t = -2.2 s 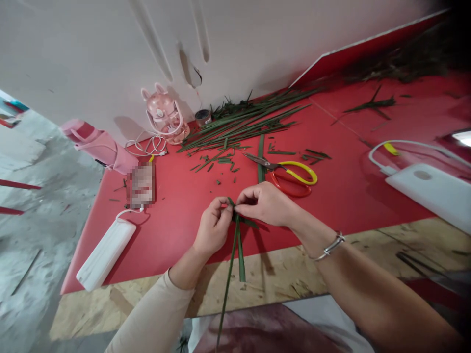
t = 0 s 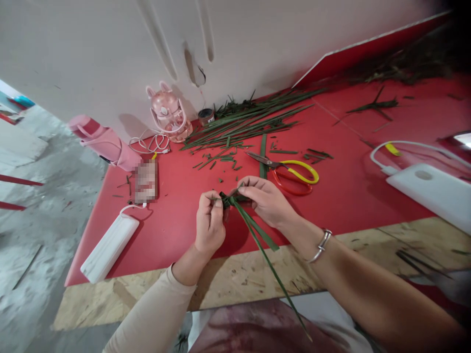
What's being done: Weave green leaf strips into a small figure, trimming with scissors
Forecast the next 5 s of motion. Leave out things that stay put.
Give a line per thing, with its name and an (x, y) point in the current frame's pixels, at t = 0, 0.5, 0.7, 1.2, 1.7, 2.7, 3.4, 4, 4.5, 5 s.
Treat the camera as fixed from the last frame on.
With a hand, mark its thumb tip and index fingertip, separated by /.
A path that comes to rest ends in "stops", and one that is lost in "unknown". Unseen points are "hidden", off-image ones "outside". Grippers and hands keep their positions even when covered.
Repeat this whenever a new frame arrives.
woven green leaf figure: (232, 200) (221, 198) (222, 199) (228, 202) (229, 199) (228, 200) (222, 197) (228, 190) (217, 195) (222, 195)
left hand: (218, 199)/(220, 201) (220, 201)/(212, 185) (225, 202)/(222, 189) (227, 203)/(229, 201) (229, 202)/(227, 194) (226, 200)/(231, 199) (209, 189)/(212, 187) (224, 195)/(227, 193) (223, 194)/(230, 191) (223, 197)/(231, 198)
right hand: (238, 189)/(241, 190) (242, 198)/(238, 182) (235, 199)/(234, 192) (231, 198)/(230, 199) (234, 194)/(233, 200) (233, 198)/(231, 203) (231, 188)/(233, 192) (234, 183)/(240, 187) (229, 192)/(234, 186) (224, 198)/(233, 188)

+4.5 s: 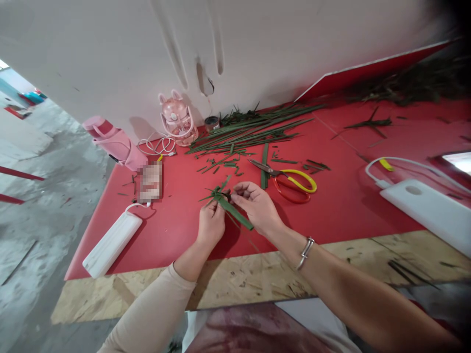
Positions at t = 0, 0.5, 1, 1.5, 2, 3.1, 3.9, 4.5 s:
woven green leaf figure: (220, 198) (224, 198) (227, 198) (227, 201) (227, 199) (231, 202) (234, 207) (235, 208)
left hand: (226, 197)/(232, 195) (226, 200)/(233, 202) (224, 200)/(231, 207) (229, 204)/(234, 205) (231, 202)/(234, 205) (233, 206)/(237, 208) (238, 213)/(240, 211) (229, 212)/(232, 220)
right hand: (232, 196)/(236, 190) (227, 201)/(236, 192) (230, 209)/(233, 206) (235, 206)/(237, 203) (247, 187)/(245, 181) (238, 207)/(233, 203) (238, 209)/(241, 200) (234, 209)/(240, 204)

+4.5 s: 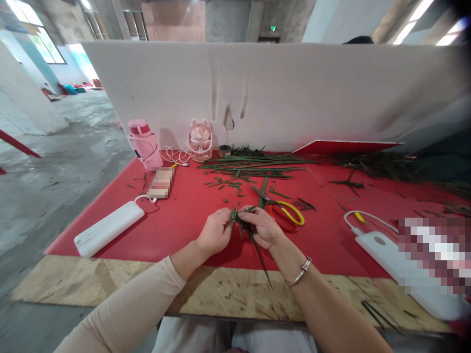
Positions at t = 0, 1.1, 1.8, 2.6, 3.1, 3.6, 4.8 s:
woven green leaf figure: (237, 217) (231, 208) (236, 209) (234, 213) (233, 209) (246, 223) (238, 213)
left hand: (231, 221)/(232, 227) (230, 207)/(230, 216) (233, 209)/(233, 220) (238, 216)/(240, 219) (236, 214)/(239, 209) (248, 227)/(240, 240) (242, 216)/(234, 229)
right hand: (238, 215)/(242, 214) (264, 201)/(264, 198) (236, 216)/(236, 209) (240, 212)/(236, 214) (242, 212)/(241, 204) (250, 212)/(237, 206) (244, 208)/(243, 210)

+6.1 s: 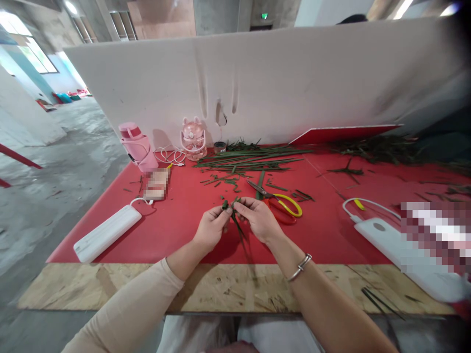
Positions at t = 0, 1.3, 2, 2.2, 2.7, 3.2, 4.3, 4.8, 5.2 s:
woven green leaf figure: (230, 209) (225, 203) (228, 201) (225, 200) (226, 197) (226, 202) (225, 201) (224, 204) (227, 205)
left hand: (231, 208)/(227, 220) (223, 202)/(221, 214) (220, 201)/(223, 206) (214, 200)/(215, 200) (211, 195)/(216, 193) (223, 205)/(223, 204) (225, 206)/(228, 204) (224, 206)/(228, 207) (228, 209)/(230, 210)
right hand: (233, 205)/(235, 207) (241, 208)/(237, 208) (238, 209)/(237, 206) (235, 210)/(235, 208) (239, 203)/(235, 200) (242, 205)/(235, 195) (242, 203)/(237, 200) (242, 205)/(236, 202) (240, 209)/(235, 195)

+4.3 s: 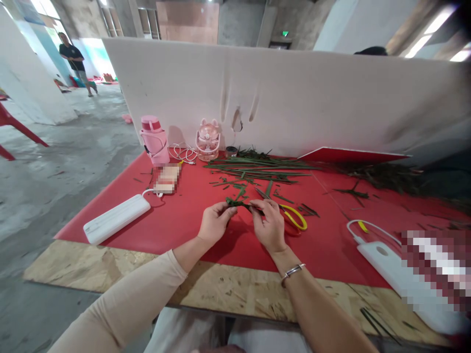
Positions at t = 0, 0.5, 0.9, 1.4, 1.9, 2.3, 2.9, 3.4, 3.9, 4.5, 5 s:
woven green leaf figure: (236, 204) (236, 207) (239, 208) (241, 212) (241, 208) (237, 206) (233, 203) (235, 203) (244, 204) (239, 208) (237, 215)
left hand: (237, 209)/(240, 207) (236, 208)/(239, 210) (239, 212)/(240, 214) (240, 215)/(240, 214) (240, 212)/(238, 213) (238, 209)/(233, 207) (234, 202)/(226, 209) (233, 203)/(232, 208) (218, 194)/(228, 196) (222, 194)/(236, 200) (236, 218)/(241, 204)
right hand: (253, 208)/(249, 204) (253, 210)/(248, 206) (251, 214)/(248, 199) (243, 219)/(237, 208) (249, 207)/(248, 201) (253, 207)/(249, 207) (240, 221)/(243, 207) (242, 211)/(241, 216) (247, 210)/(247, 220) (242, 212)/(245, 224) (244, 217)/(247, 229)

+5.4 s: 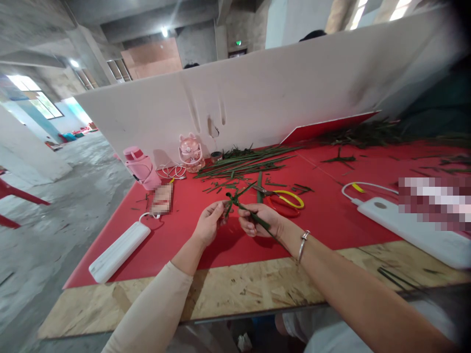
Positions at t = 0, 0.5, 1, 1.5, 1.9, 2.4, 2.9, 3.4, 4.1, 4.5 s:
woven green leaf figure: (235, 202) (230, 205) (229, 206) (229, 209) (230, 205) (230, 204) (230, 207) (228, 204) (230, 205) (229, 198)
left hand: (224, 205)/(229, 207) (221, 204)/(227, 203) (228, 207)/(227, 212) (230, 210)/(228, 210) (221, 203)/(226, 211) (228, 207)/(231, 205) (230, 210)/(231, 204) (223, 206)/(223, 202) stops
right hand: (240, 207)/(248, 216) (236, 206)/(244, 217) (236, 204)/(242, 219) (235, 209)/(236, 204) (231, 212)/(233, 208) (233, 211)/(232, 208) (236, 211)/(232, 207) (236, 208)/(235, 203) (237, 209)/(233, 205) (238, 203)/(235, 205)

